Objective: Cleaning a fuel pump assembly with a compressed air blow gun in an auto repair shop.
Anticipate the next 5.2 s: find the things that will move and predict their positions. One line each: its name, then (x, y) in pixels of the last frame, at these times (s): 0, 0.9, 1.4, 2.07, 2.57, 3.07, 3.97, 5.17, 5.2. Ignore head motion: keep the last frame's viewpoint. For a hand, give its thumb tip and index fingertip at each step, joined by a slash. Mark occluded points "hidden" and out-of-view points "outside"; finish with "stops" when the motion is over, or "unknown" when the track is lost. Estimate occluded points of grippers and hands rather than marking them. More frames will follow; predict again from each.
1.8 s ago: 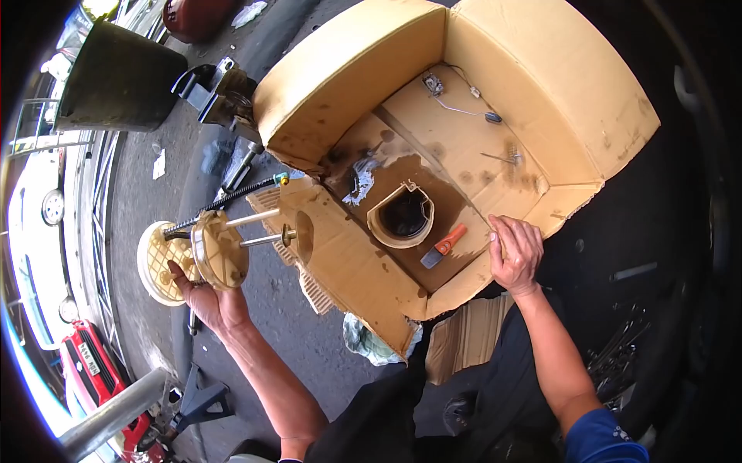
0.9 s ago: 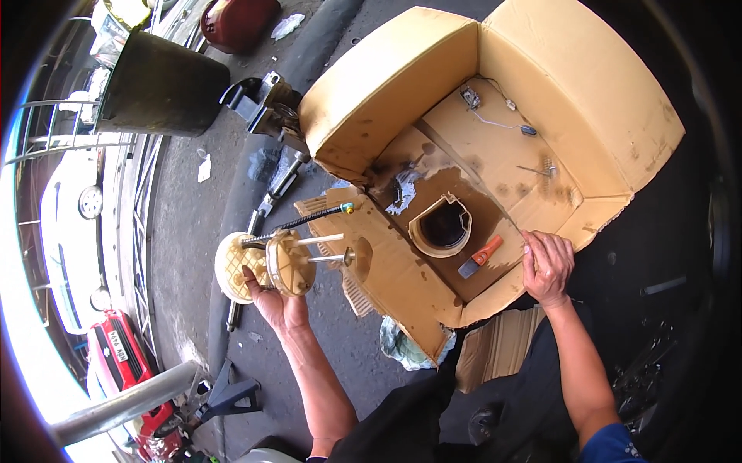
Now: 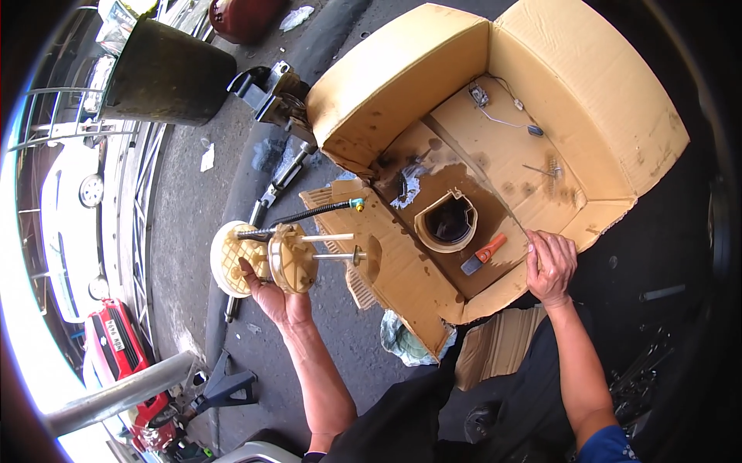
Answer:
cream plastic fuel pump assembly: (282, 257) (293, 253) (286, 255) (291, 252) (292, 252) (295, 250) (298, 251) (282, 262) (282, 262)
left hand: (240, 264)/(254, 238) (239, 271)/(266, 244) (234, 277)/(258, 249) (231, 278)/(252, 242) (232, 277)/(252, 241) (232, 285)/(249, 237) (236, 271)/(257, 236) (235, 277)/(244, 252) (234, 277)/(244, 252)

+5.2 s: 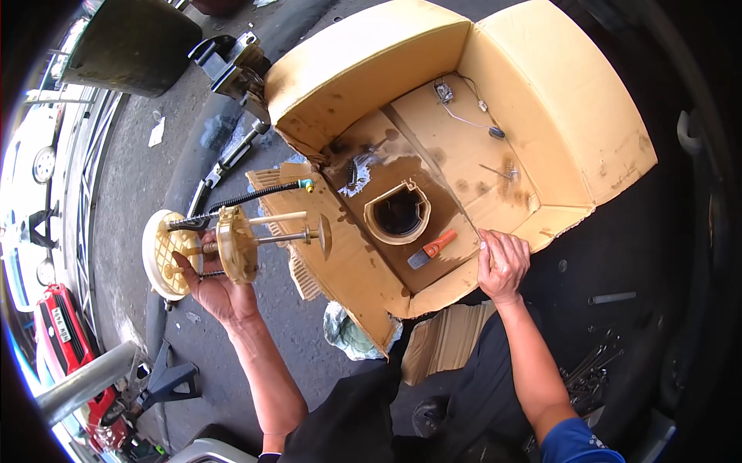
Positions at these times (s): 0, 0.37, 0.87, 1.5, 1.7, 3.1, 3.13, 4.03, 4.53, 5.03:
cream plastic fuel pump assembly: (225, 245) (222, 248) (221, 253) (242, 248) (239, 250) (250, 231) (252, 230) (248, 238) (246, 243) (255, 243)
left hand: (175, 261)/(186, 233) (191, 253)/(206, 226) (201, 254)/(213, 231) (189, 258)/(210, 244) (184, 264)/(209, 248) (188, 253)/(210, 224) (190, 252)/(212, 223) unknown

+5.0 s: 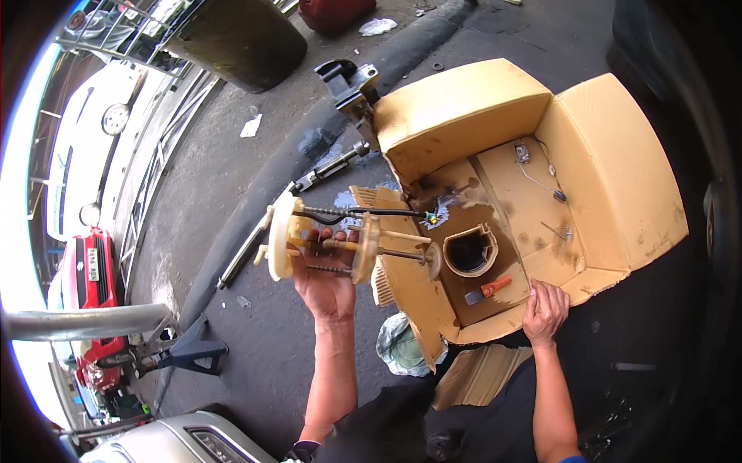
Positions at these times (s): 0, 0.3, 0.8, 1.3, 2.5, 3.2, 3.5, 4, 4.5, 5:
cream plastic fuel pump assembly: (350, 245) (352, 245) (354, 245) (356, 245) (365, 247) (354, 247) (348, 245) (345, 245) (324, 239) (515, 216)
right hand: (537, 290)/(536, 279) (537, 288)/(536, 278) (537, 288)/(537, 278) (537, 289)/(537, 279) (537, 289)/(537, 278) (535, 290)/(536, 279) (536, 290)/(536, 279) (536, 290)/(537, 281) (543, 303)/(544, 294) (526, 312)/(523, 313)

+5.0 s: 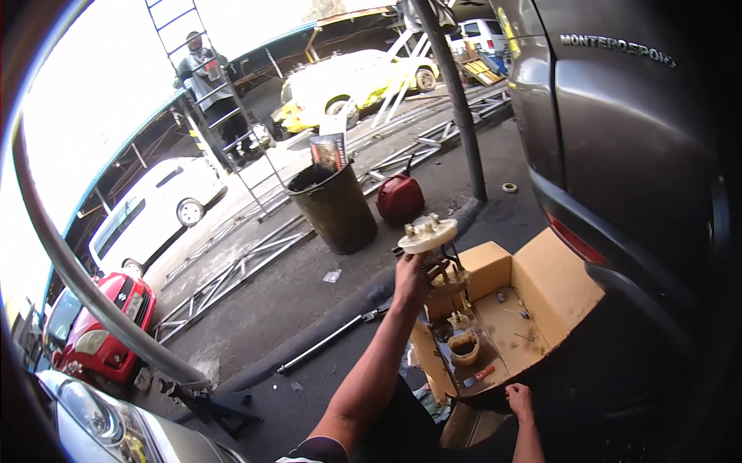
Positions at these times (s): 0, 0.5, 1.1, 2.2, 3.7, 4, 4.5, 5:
cream plastic fuel pump assembly: (442, 272) (425, 283) (427, 287) (484, 299) (488, 321) stops
pale green dirty rag: (431, 402) (431, 402) (431, 402) (431, 402) (431, 402) (418, 407) (421, 394) (444, 311)
left hand: (422, 248)/(424, 243) (410, 252)/(415, 256) (409, 253)/(414, 254) (469, 273)/(467, 276) (437, 278)/(428, 269) (432, 288)/(420, 277) (440, 295)/(426, 288) (448, 291)/(446, 288)
right hand: (507, 386)/(505, 389) (505, 388)/(503, 392) (505, 388)/(503, 392) (492, 403)/(492, 407) (423, 425)/(424, 422) (425, 411)/(426, 398) (418, 371)/(417, 366) (431, 306)/(436, 296)

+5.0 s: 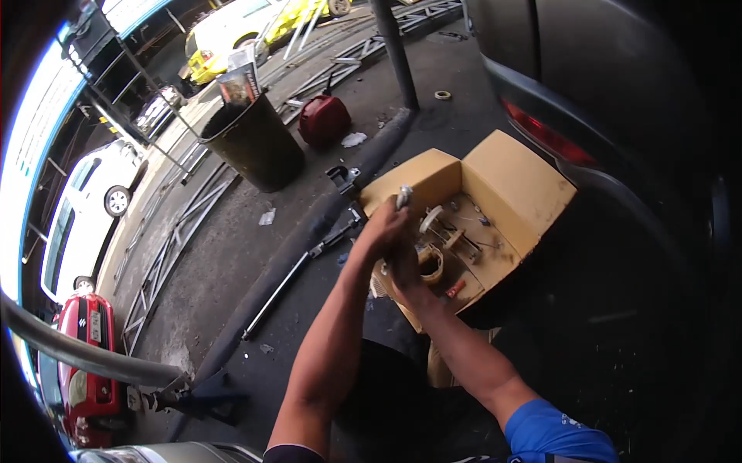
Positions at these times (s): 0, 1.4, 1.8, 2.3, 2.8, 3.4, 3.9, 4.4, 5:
pale green dirty rag: (397, 237) (474, 339) (471, 341) (469, 341) (469, 341) (469, 342) (469, 341) (457, 190) (385, 156)
left hand: (398, 214)/(393, 212) (414, 214)/(387, 203) (414, 214)/(385, 203) (410, 212)/(385, 201) (415, 213)/(387, 202) (416, 215)/(388, 206) (415, 212)/(387, 203) (459, 192)/(424, 161) (388, 149)/(371, 144)
right hand: (381, 235)/(383, 222) (458, 325)/(462, 325) (452, 325)/(460, 329) (452, 329)/(458, 326) (453, 327)/(459, 324) (455, 327)/(463, 323) (455, 332)/(462, 331) (483, 173)/(446, 161) (449, 195)/(415, 195)

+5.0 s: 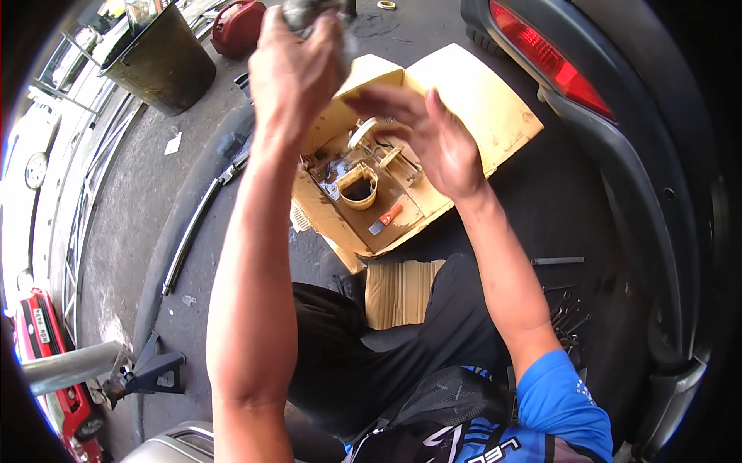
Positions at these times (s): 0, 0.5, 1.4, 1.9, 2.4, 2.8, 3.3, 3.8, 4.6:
cream plastic fuel pump assembly: (387, 150) (387, 150) (382, 149) (381, 127) (178, 44) hidden hidden hidden hidden
pale green dirty rag: (325, 29) (259, 20) (317, 115) (291, 60) (210, 184) hidden hidden hidden hidden
left hand: (334, 12)/(304, 11) (284, 30)/(264, 45) (333, 112)/(297, 107) (304, 59)/(278, 65) (208, 143)/(244, 146) unknown
right hand: (429, 91)/(367, 85) (395, 204)/(385, 208) (389, 149)/(392, 161) (405, 140)/(407, 150) (365, 135)/(365, 140) unknown

